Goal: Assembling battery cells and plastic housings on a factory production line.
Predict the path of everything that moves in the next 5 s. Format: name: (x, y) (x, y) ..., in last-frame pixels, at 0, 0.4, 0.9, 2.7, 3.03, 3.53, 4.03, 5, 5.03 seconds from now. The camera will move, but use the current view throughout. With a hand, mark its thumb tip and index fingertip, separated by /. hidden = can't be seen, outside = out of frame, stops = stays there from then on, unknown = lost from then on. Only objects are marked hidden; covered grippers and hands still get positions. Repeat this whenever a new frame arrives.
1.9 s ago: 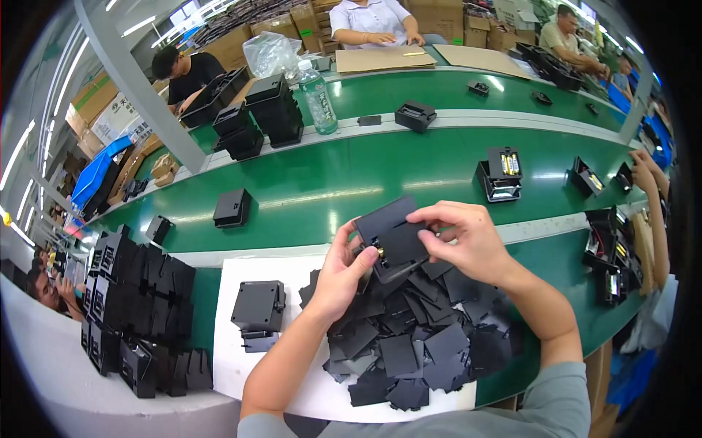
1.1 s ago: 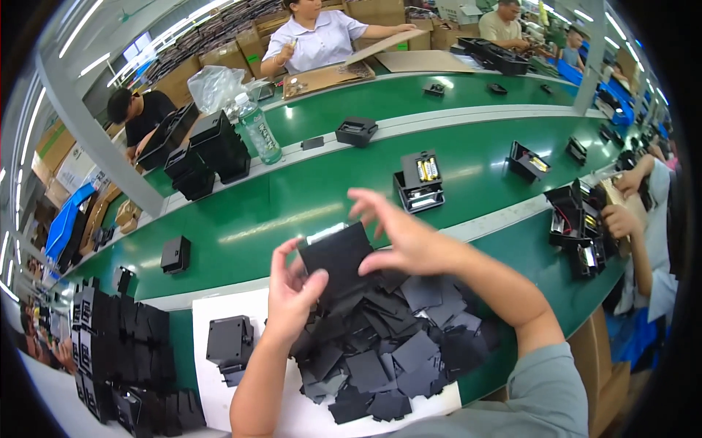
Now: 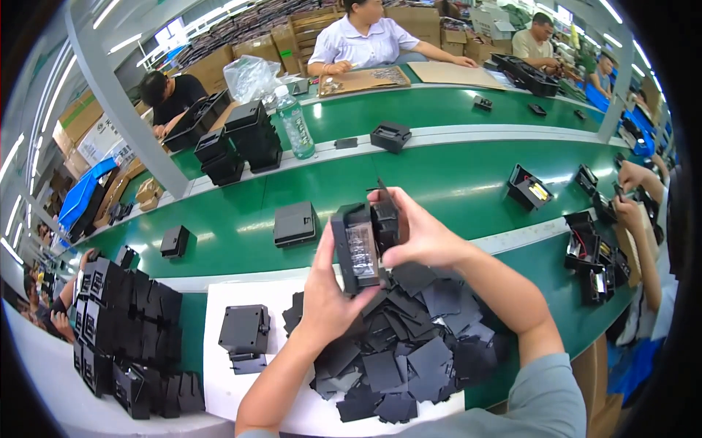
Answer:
black plastic battery housing: (363, 244) (357, 240) (371, 257) (346, 228) (332, 226) (193, 257) stops
black plastic battery housing: (529, 187) (529, 187) (529, 187) (529, 187) (417, 205) (371, 244) (364, 246) (351, 243) (353, 247)
left hand: (365, 274)/(338, 234) (368, 289)/(342, 247) (365, 293)/(349, 255) (330, 233)/(313, 224) (322, 230)/(306, 221) (365, 271)/(352, 239) (379, 297)/(335, 237) (310, 252)/(313, 241) (310, 254)/(312, 244)
right hand: (378, 274)/(368, 201) (373, 301)/(369, 201) (375, 298)/(365, 220) (426, 243)/(414, 185) (422, 225)/(409, 184) (381, 227)/(368, 197) (367, 310)/(362, 199) (413, 291)/(394, 256) (415, 291)/(394, 259)

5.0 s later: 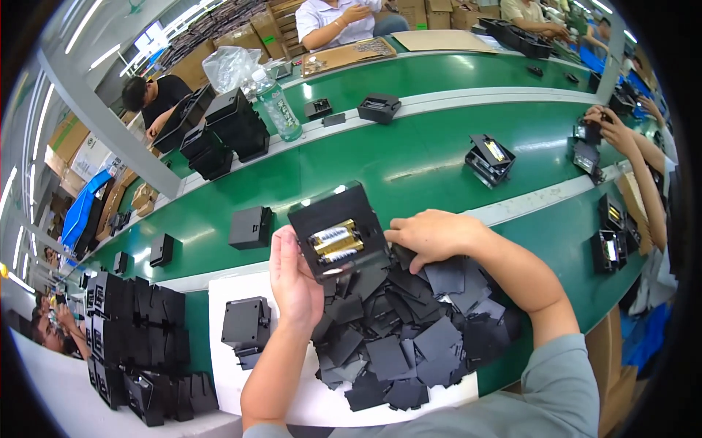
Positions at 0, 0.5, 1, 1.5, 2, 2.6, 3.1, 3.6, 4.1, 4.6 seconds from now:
black plastic battery housing: (337, 230) (334, 243) (318, 238) (351, 226) (204, 242) stops
black plastic battery housing: (489, 160) (489, 160) (489, 160) (489, 160) (398, 175) (339, 219) (354, 237) (363, 241) (345, 240) (347, 231)
flat black battery cover: (403, 254) (385, 216) (354, 242) (354, 234) hidden hidden hidden hidden hidden hidden
flat black battery cover: hidden hidden hidden hidden hidden hidden hidden hidden (434, 261) (389, 241)
left hand: (299, 239)/(302, 228) (296, 252)/(293, 252) (341, 255)/(313, 240) (331, 236)/(312, 222) (325, 215)/(296, 195) (369, 263)/(322, 210) (366, 267)/(342, 230) (354, 262)/(337, 228) (307, 245)/(305, 242) (310, 246)/(305, 245)
right hand: (417, 268)/(393, 236) (411, 242)/(402, 216) (383, 262)/(361, 250) (396, 217)/(374, 151) (397, 193)/(380, 151) (360, 264)/(348, 171) (366, 256)/(355, 183) (399, 267)/(394, 205) (460, 259)/(458, 245) (418, 266)/(407, 244)

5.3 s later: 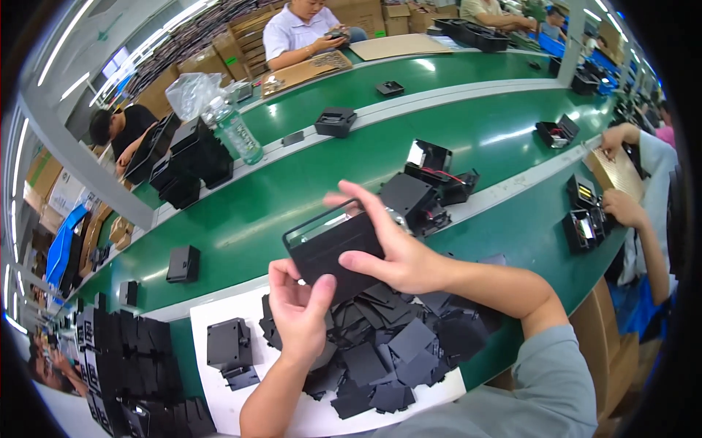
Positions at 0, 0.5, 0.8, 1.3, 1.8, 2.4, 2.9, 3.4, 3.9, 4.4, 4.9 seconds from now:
black plastic battery housing: (336, 254) (305, 210) (149, 266) stops
black plastic battery housing: (408, 199) (408, 199) (408, 199) (367, 216) (358, 243) (338, 237) (353, 260) (320, 228) (320, 234) (315, 234) (314, 231)
black plastic battery housing: (430, 162) (413, 172) (407, 168) (375, 173) (427, 204) (463, 218) stops
flat black battery cover: (344, 269) (307, 204) hidden hidden hidden hidden hidden hidden hidden hidden hidden
left hand: (328, 274)/(300, 271) (296, 210)/(285, 216) (358, 228)/(341, 194) (361, 234)/(348, 203) (338, 242)/(330, 215) (305, 208)/(324, 222) (323, 222)/(346, 236) (324, 261)/(310, 223) (310, 256)/(308, 230) (328, 263)/(315, 237) (317, 267)/(303, 238)
right hand: (344, 278)/(332, 208) (441, 199)/(433, 180) (403, 140)/(405, 145) (380, 195)/(367, 159) (440, 225)/(416, 180) (392, 255)/(367, 231) (401, 270)/(384, 255) (361, 233)/(345, 182) (356, 275)/(346, 174) (344, 284)/(336, 184) (337, 288)/(344, 181)

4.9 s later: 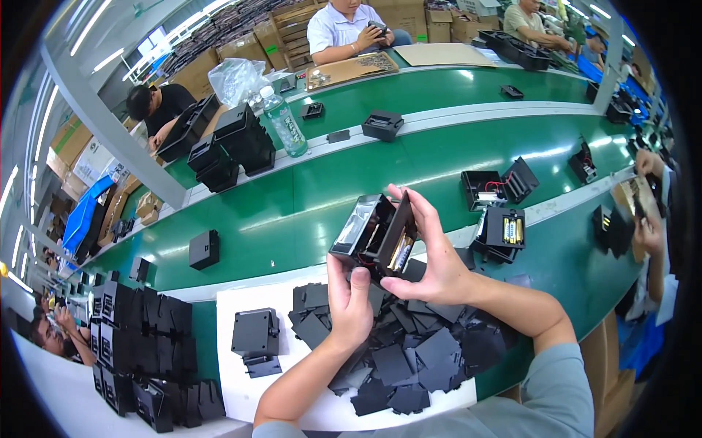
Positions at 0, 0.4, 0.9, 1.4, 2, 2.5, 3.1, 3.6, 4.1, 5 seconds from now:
black plastic battery housing: (374, 235) (393, 266) (366, 291) (298, 328) outside (473, 178) (403, 195) stops
black plastic battery housing: (490, 187) (490, 187) (490, 187) (490, 187) (490, 187) (490, 187) (356, 220) (317, 286) (346, 298) (339, 306)
flat black battery cover: hidden hidden (433, 281) (385, 320) (398, 317) (470, 173) hidden hidden hidden hidden
left hand: (363, 269)/(349, 239) (355, 264)/(344, 238) (320, 269)/(325, 261) (293, 316)/(296, 317) (374, 321)/(349, 296) (403, 242)/(361, 212) (362, 246)/(332, 200) (336, 305)/(305, 263) (356, 315)/(339, 286) (322, 312)/(312, 307)
right hand: (380, 291)/(399, 190) (389, 292)/(388, 209) (436, 286)/(423, 255) (413, 343)/(399, 323) (408, 311)/(393, 266) (470, 170)/(472, 155) (401, 240)/(376, 185) (390, 309)/(363, 223) (374, 326)/(355, 253) (425, 290)/(419, 262)

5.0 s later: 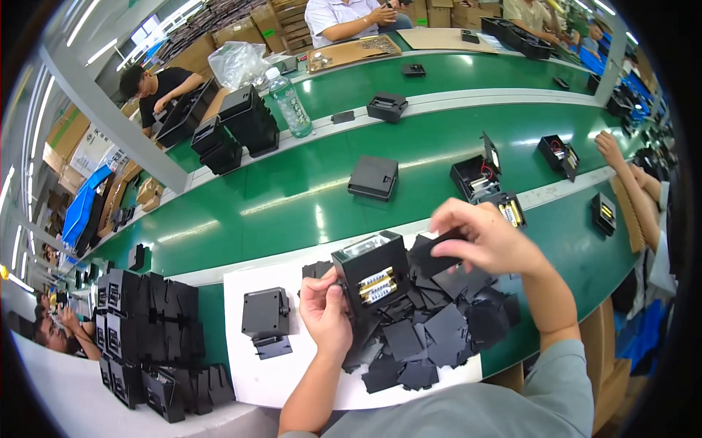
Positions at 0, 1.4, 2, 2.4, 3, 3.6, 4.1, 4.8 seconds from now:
black plastic battery housing: (373, 274) (376, 194) (155, 259) stops
black plastic battery housing: (476, 176) (426, 190) (368, 241) (360, 260) (383, 268) (371, 282) (353, 282) (339, 206)
flat black battery cover: (435, 253) (374, 197) hidden hidden hidden hidden hidden hidden
flat black battery cover: hidden hidden hidden hidden hidden (450, 277) (377, 277) (341, 202)
left hand: (338, 287)/(328, 282) (367, 199)/(352, 194) (382, 269)/(338, 215) (371, 294)/(329, 246) (367, 291)/(353, 256) (327, 287)/(323, 283) (347, 283)/(331, 277) (326, 200)/(317, 203)
right hand: (441, 264)/(436, 237) (429, 180)/(421, 134) (381, 227)/(377, 186) (387, 312)/(371, 204) (394, 308)/(379, 224) (456, 280)/(450, 267) (385, 284)/(373, 272) (416, 214)/(412, 166)

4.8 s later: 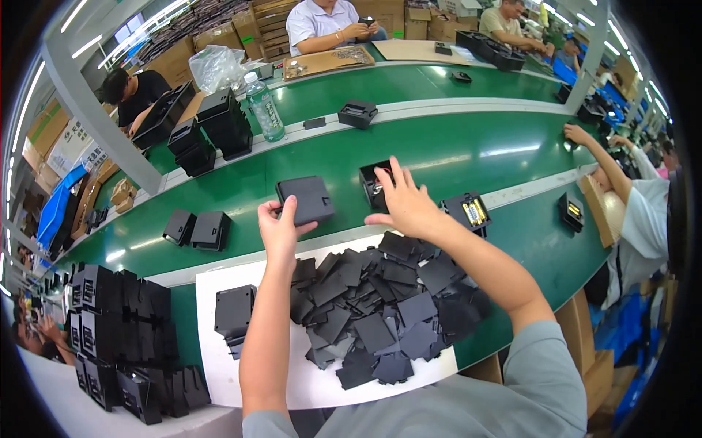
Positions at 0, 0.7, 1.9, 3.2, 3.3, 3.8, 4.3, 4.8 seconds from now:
black plastic battery housing: (466, 214) (466, 214) (466, 214) (466, 214) (466, 214) (466, 214) (457, 223) (379, 240)
black plastic battery housing: (304, 200) (184, 230) stops
black plastic battery housing: (377, 184) (356, 193) (333, 261) (328, 253) (333, 260) (328, 245) (315, 201) (308, 205)
flat black battery cover: hidden hidden hidden (332, 264) (337, 270) (329, 253) (316, 202) hidden
left hand: (293, 202)/(284, 205) (305, 261)/(298, 250) (342, 291)/(319, 257) (325, 285)/(303, 276) (324, 287)/(302, 278) (303, 257)/(294, 253) (302, 208)/(290, 204) (384, 293)/(345, 245)
right hand: (379, 215)/(374, 169) (364, 196)/(332, 183) (347, 275)/(334, 235) (351, 277)/(341, 258) (346, 269)/(340, 233) (404, 257)/(390, 199) (462, 249)/(446, 197) (378, 281)/(372, 201)

